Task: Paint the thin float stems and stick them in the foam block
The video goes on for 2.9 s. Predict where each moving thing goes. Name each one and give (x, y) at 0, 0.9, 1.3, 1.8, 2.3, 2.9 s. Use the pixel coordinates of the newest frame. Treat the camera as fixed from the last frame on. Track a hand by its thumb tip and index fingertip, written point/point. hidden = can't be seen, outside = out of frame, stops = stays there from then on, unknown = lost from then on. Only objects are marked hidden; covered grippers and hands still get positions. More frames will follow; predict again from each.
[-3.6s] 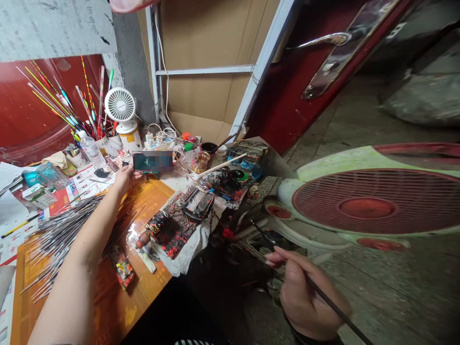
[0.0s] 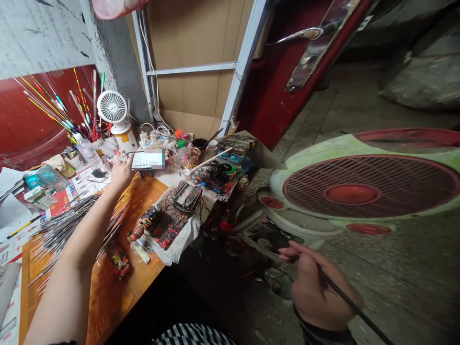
left hand: (139, 168)/(131, 154) (149, 184)/(146, 169) (150, 188)/(151, 174) stops

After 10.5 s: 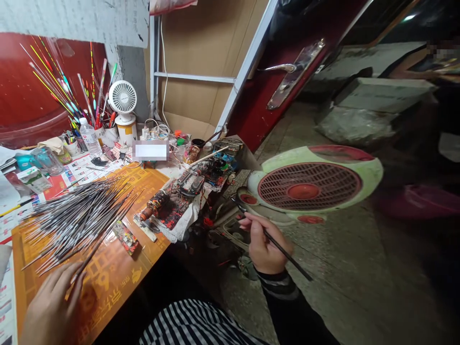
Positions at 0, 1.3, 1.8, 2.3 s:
thin black paintbrush: (272, 239) (276, 237) (282, 239) (291, 238)
left hand: (81, 291)/(81, 277) (78, 292)/(83, 277) (100, 222)/(100, 217) (154, 173)/(155, 158)
right hand: (254, 223)/(245, 214) (260, 222)/(251, 214) (266, 224)/(257, 216) (276, 226)/(269, 218)

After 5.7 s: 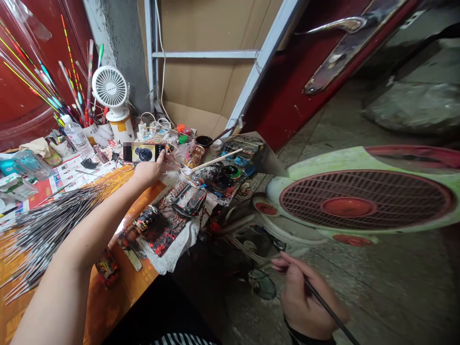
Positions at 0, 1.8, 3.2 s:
left hand: (163, 170)/(162, 149) (131, 162)/(136, 139) unknown

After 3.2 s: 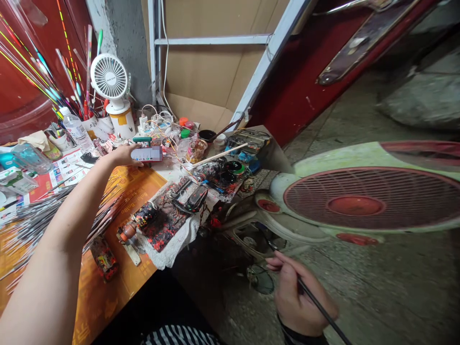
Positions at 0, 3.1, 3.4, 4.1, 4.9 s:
thin black paintbrush: (302, 285) (297, 191) (282, 194) (212, 301) outside
thin float stem: hidden hidden (50, 299) (63, 301) (63, 301)
right hand: (283, 264)/(275, 252) (268, 179)/(259, 181) (264, 180)/(254, 182) (195, 283)/(184, 266) (132, 330)/(113, 338)

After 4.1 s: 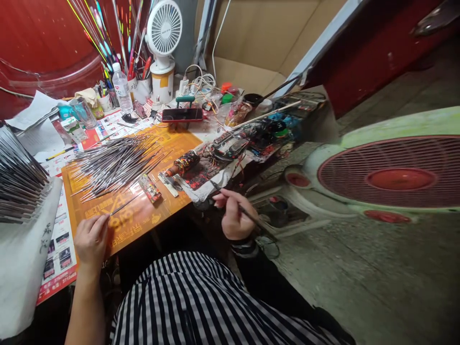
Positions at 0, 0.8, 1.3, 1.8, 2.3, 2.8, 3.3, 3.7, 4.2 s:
thin black paintbrush: (244, 210) (184, 229) (163, 239) (143, 248) (142, 249) (142, 248) (141, 247) (159, 237) (171, 229)
right hand: (231, 198)/(221, 191) (176, 224)/(168, 219) (159, 237)/(148, 232) (140, 245)/(127, 240) (140, 244)/(125, 240) (138, 244)/(125, 239) (139, 244)/(125, 238) (156, 237)/(145, 232) (163, 224)/(154, 215)

